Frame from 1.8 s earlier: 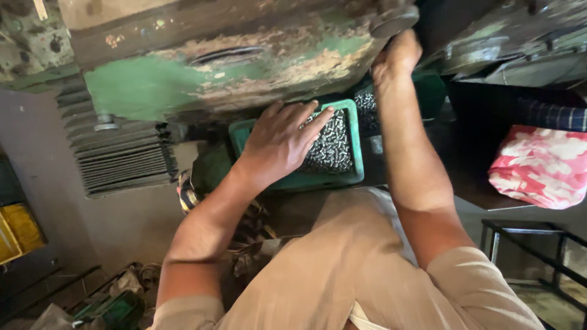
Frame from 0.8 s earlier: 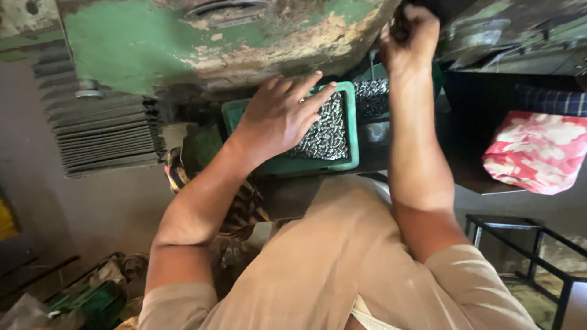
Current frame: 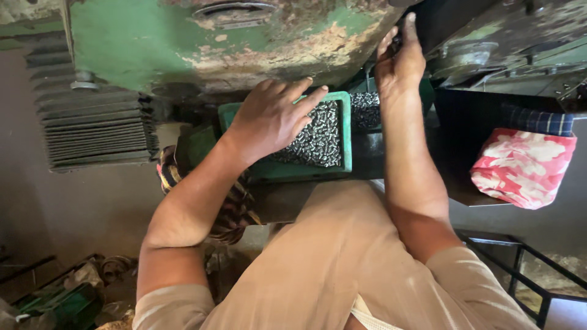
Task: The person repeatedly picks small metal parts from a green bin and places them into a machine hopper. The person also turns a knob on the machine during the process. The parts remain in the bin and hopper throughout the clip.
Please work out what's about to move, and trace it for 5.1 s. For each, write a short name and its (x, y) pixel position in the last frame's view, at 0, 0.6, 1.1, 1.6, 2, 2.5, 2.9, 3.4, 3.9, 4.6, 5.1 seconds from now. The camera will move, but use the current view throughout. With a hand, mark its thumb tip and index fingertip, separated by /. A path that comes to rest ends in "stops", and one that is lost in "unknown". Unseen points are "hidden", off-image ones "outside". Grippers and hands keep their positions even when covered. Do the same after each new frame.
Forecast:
left hand: (308, 121)/(323, 90) (307, 125)/(323, 91) (306, 124)/(321, 89) (302, 122)/(317, 90) (299, 122)/(314, 92) (299, 120)/(315, 90) (297, 121)/(314, 91) stops
right hand: (411, 19)/(402, 20) (401, 13)/(397, 0) (403, 12)/(395, 7) (401, 13)/(391, 7) (400, 10)/(393, 3) (402, 10)/(394, 3) (401, 10)/(393, 2) (405, 13)/(390, 1) (405, 12)/outside (405, 21)/(394, 5) (407, 7)/(395, 1)

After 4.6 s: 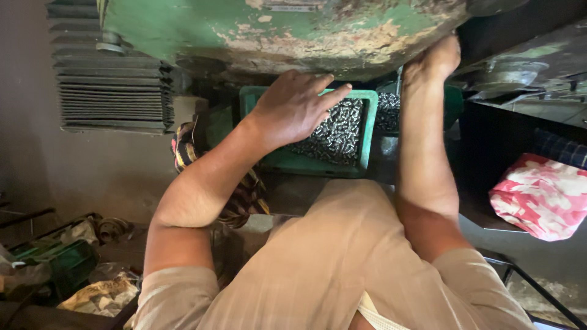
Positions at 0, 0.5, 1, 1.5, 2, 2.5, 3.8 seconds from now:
left hand: (326, 115)/(347, 85) (326, 114)/(347, 86) (327, 114)/(348, 86) (326, 110)/(347, 83) (318, 103)/(349, 84) (331, 104)/(353, 83) (356, 186)/(370, 171)
right hand: (447, 29)/(438, 11) (452, 16)/(440, 8) (454, 23)/(442, 11) (453, 22)/(441, 12) (451, 21)/(439, 10) (445, 27)/(435, 15) (440, 27)/(432, 13)

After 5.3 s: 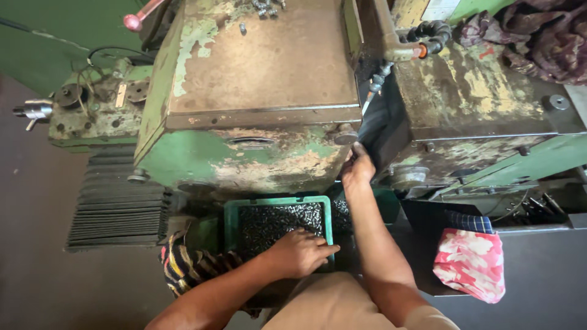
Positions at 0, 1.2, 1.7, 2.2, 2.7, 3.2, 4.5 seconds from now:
right hand: (357, 142)/(355, 142) (364, 145)/(354, 139) (363, 144)/(358, 144) (361, 147)/(358, 143) (352, 140)/(343, 134) (354, 140)/(345, 134) (357, 147)/(356, 140)

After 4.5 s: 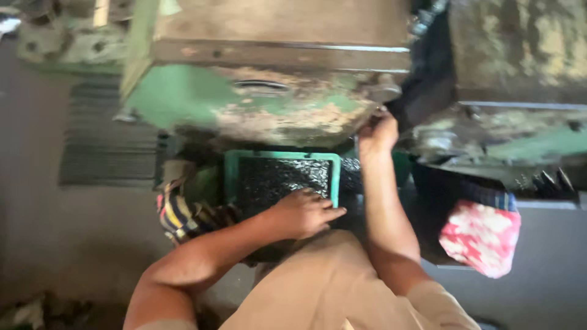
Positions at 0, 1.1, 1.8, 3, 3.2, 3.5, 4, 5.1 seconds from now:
left hand: (325, 230)/(340, 211) (328, 231)/(343, 209) (326, 232)/(342, 211) (321, 240)/(339, 220) (321, 244)/(340, 226) (322, 244)/(341, 226) (323, 232)/(340, 213) (325, 231)/(341, 209)
right hand: (377, 106)/(377, 98) (385, 101)/(383, 93) (382, 98)/(377, 89) (379, 99)/(375, 96) (379, 100)/(374, 97) (376, 102)/(375, 96) (375, 120)/(380, 110) (386, 105)/(385, 96)

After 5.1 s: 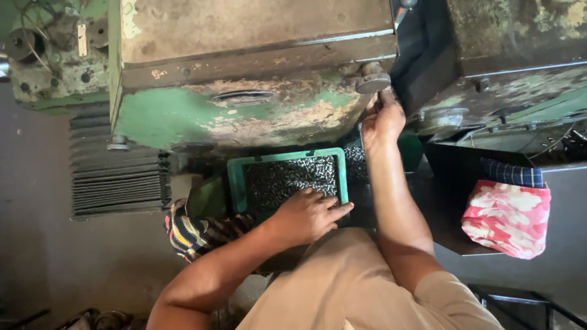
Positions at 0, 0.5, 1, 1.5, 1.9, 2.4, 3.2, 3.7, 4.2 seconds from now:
right hand: (386, 89)/(383, 79) (381, 87)/(381, 78) (383, 86)/(380, 78) (383, 86)/(380, 78) (375, 87)/(372, 77) (373, 85)/(367, 78) (376, 85)/(367, 80) (385, 87)/(379, 79) (382, 87)/(379, 79)

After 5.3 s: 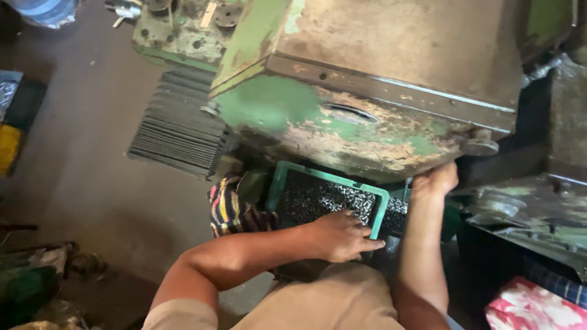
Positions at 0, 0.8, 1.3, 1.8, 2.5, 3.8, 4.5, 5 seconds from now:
left hand: (357, 262)/(381, 245) (362, 265)/(385, 247) (364, 263)/(389, 246) (365, 265)/(390, 245) (365, 263)/(389, 245) (366, 263)/(387, 249) (358, 277)/(383, 264) (356, 274)/(379, 261)
right hand: (447, 149)/(442, 140) (449, 153)/(449, 144) (460, 154)/(451, 145) (455, 154)/(454, 143) (453, 151)/(456, 141) (451, 149)/(451, 140) (445, 150)/(442, 143) (447, 153)/(442, 144)

